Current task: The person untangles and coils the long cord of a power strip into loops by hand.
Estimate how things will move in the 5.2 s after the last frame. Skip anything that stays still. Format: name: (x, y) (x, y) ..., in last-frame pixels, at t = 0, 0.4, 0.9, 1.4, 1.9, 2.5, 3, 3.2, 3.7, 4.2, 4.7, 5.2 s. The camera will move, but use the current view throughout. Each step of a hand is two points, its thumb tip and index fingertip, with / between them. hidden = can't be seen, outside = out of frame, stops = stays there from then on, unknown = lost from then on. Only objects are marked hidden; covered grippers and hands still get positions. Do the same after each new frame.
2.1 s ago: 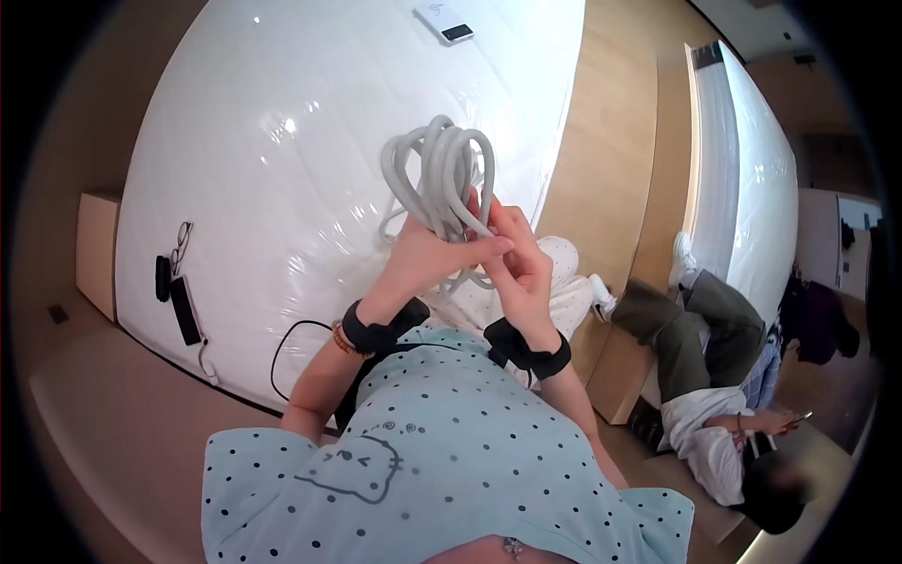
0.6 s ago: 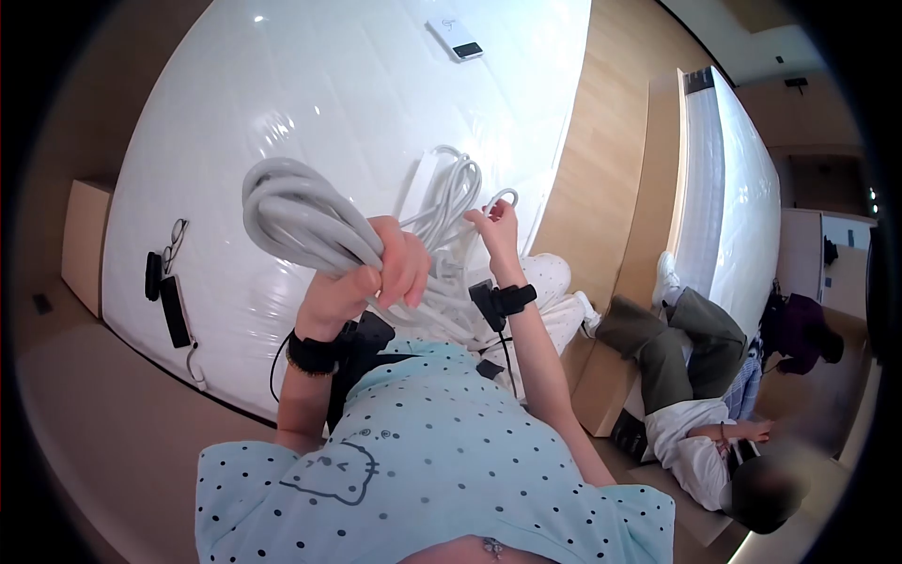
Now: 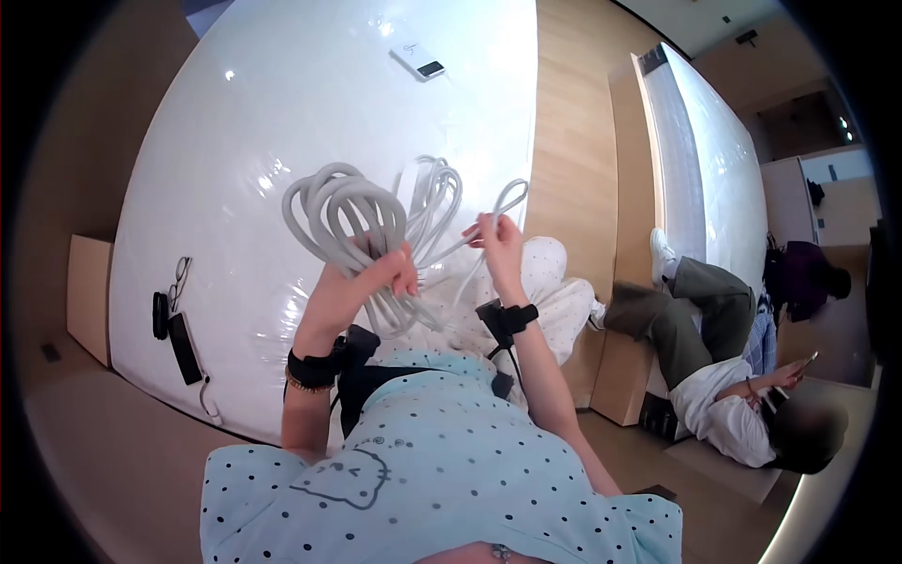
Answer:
white power strip with long grey cord: (383, 226) (409, 212) (436, 207) (445, 218) (456, 211) (448, 209) (431, 218) (427, 222) (400, 222) (408, 222) (411, 222) (414, 217)
left hand: (397, 250)/(395, 268) (428, 235)/(426, 235) (442, 233)/(439, 239) (444, 234)/(440, 244) (450, 251)/(447, 236) (475, 252)/(457, 231) (394, 193)/(416, 211) (398, 211)/(393, 215) (427, 237)/(428, 234) (432, 241)/(432, 239) (429, 235)/(426, 232) (419, 228)/(416, 225)
right hand: (481, 215)/(478, 221) (518, 227)/(503, 223) (482, 262)/(477, 253) (446, 285)/(445, 274) (487, 239)/(481, 236) (467, 246)/(468, 241) (485, 252)/(497, 214) (484, 243)/(495, 233) (428, 228)/(462, 221) (458, 232)/(471, 215) (483, 227)/(502, 216) (500, 233)/(511, 228)

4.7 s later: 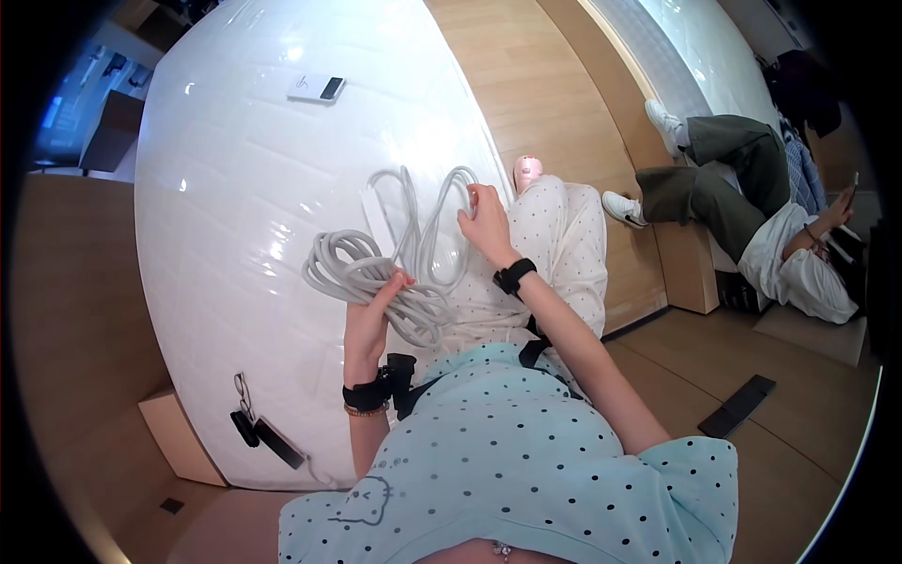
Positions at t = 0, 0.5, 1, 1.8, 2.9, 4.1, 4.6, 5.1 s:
white power strip with long grey cord: (386, 259) (385, 255) (373, 263) (390, 251) (425, 240) (371, 264) (383, 249) (380, 248)
left hand: (399, 275)/(397, 272) (388, 271)/(386, 268) (360, 273)/(358, 268) (414, 261)/(412, 246) (453, 278)/(422, 246) (407, 296)/(393, 282) (411, 266)/(403, 258) (437, 277)/(419, 247)
right hand: (464, 212)/(477, 191) (481, 211)/(489, 200) (469, 217)/(465, 201) (417, 272)/(421, 238) (421, 289)/(421, 248) (423, 234)/(473, 186) (436, 227)/(429, 207) (443, 270)/(428, 245)

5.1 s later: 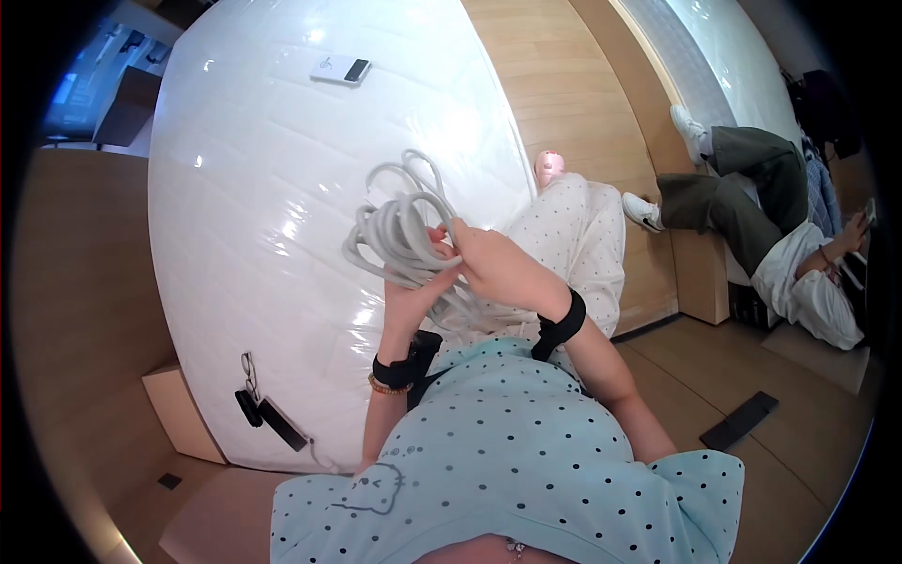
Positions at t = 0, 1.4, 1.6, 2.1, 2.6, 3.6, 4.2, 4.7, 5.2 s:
white power strip with long grey cord: (403, 237) (386, 262) (388, 257) (386, 255) (403, 252) (377, 272) (394, 257) (403, 234) (430, 224)
left hand: (460, 270)/(443, 238) (393, 292)/(393, 270) (404, 279)/(405, 257) (422, 285)/(415, 243) (447, 282)/(427, 238) (385, 300)/(389, 287) (381, 262)/(382, 246) (406, 264)/(396, 231) (431, 227)/(429, 217)
right hand: (466, 263)/(452, 237) (482, 197)/(464, 155) (468, 238)/(440, 193) (449, 271)/(419, 217) (462, 280)/(433, 224) (386, 250)/(407, 212) (434, 264)/(415, 208) (407, 290)/(430, 204) (433, 237)/(455, 211)

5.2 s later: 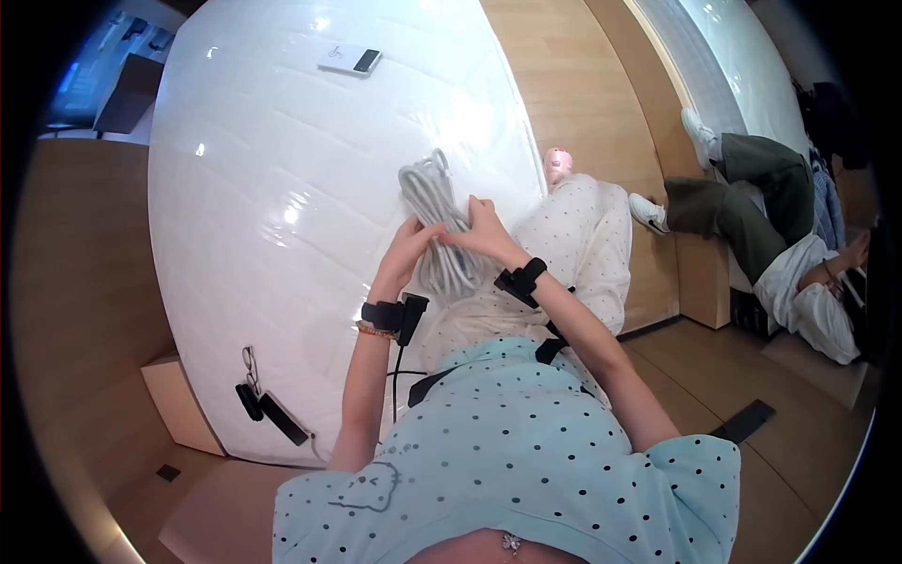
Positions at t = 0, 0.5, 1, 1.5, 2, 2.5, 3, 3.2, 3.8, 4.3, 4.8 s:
white power strip with long grey cord: (440, 223) (435, 228) (433, 233) (436, 233) (446, 226) (456, 224) (460, 230) (454, 226) (449, 224) (464, 227) (482, 234)
left hand: (441, 226)/(438, 216) (418, 246)/(412, 245) (413, 254)/(403, 257) (421, 261)/(414, 244) (447, 243)/(444, 228) (435, 227)/(444, 216) (437, 233)/(424, 202) (458, 235)/(462, 210) (504, 253)/(487, 229) (437, 245)/(409, 214) (421, 214)/(427, 203)
right hand: (442, 237)/(465, 210) (483, 242)/(483, 225) (474, 256)/(470, 236) (489, 254)/(471, 254) (472, 268)/(458, 269) (480, 271)/(484, 261) (481, 287)/(493, 289) (477, 289)/(497, 287) (476, 259)/(472, 240) (496, 256)/(492, 252) (524, 277)/(528, 284)

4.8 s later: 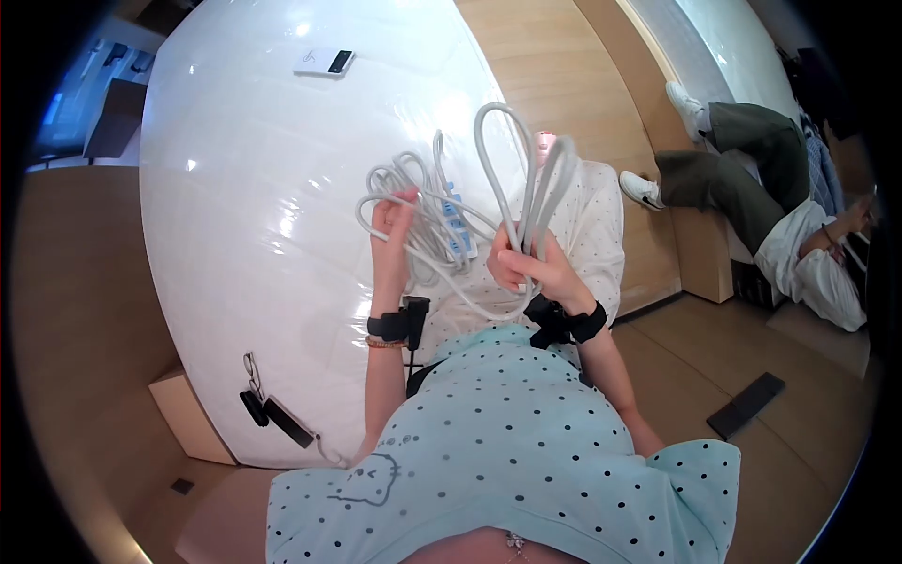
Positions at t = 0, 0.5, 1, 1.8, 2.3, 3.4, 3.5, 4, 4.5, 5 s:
white power strip with long grey cord: (459, 217) (429, 218) (431, 223) (434, 219) (434, 221) (433, 227) (434, 227) (462, 212) (469, 211) (454, 199)
left hand: (399, 204)/(405, 193) (414, 212)/(424, 201) (389, 193)/(413, 185) (387, 190)/(439, 175) (380, 188)/(422, 181) (431, 190)/(427, 185) (428, 186)/(430, 184) (390, 218)/(380, 212) (410, 224)/(421, 233) (455, 234)/(452, 201)
right hand: (503, 256)/(509, 264) (454, 301)/(454, 252) (451, 289)/(446, 256) (453, 258)/(455, 282) (487, 222)/(481, 235) (482, 251)/(466, 211) (462, 274)/(460, 225) (492, 243)/(497, 246) (505, 248)/(511, 249) (471, 242)/(469, 219)

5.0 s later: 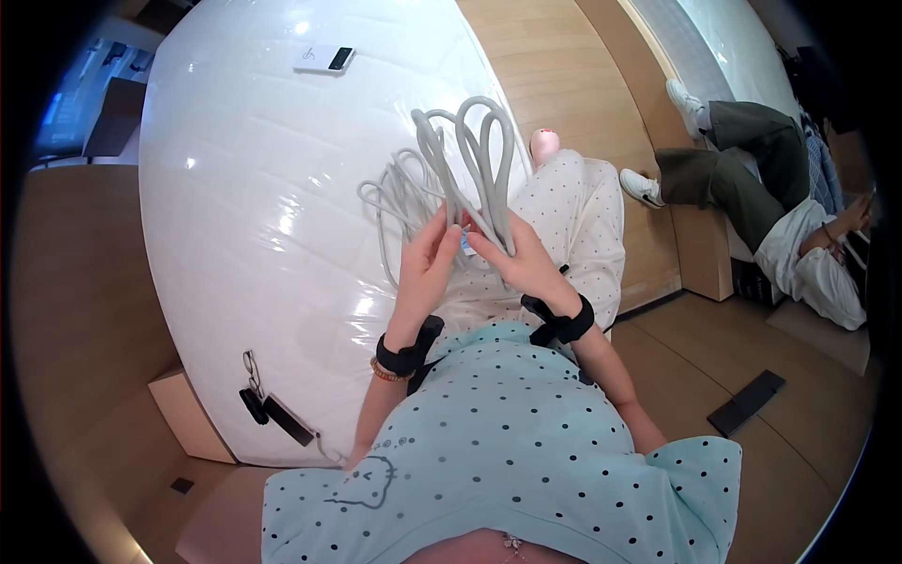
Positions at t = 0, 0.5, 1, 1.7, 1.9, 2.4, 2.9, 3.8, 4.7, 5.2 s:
white power strip with long grey cord: (454, 195) (453, 194) (446, 212) (434, 212) (432, 211) (470, 212) (474, 208) (438, 214) (454, 191) (497, 213)
left hand: (456, 230)/(452, 197) (463, 219)/(444, 184) (419, 202)/(435, 170) (487, 221)/(463, 192) (489, 222)/(469, 192) (383, 223)/(370, 219) (411, 203)/(385, 182) (363, 216)/(440, 190) (474, 252)/(433, 168) (443, 213)/(421, 199)
right hand: (472, 238)/(470, 215) (461, 264)/(456, 223) (462, 284)/(453, 261) (457, 271)/(453, 226) (461, 264)/(456, 235) (523, 252)/(521, 252) (521, 265)/(518, 259) (483, 265)/(484, 253) (458, 263)/(461, 249) (519, 285)/(525, 268)

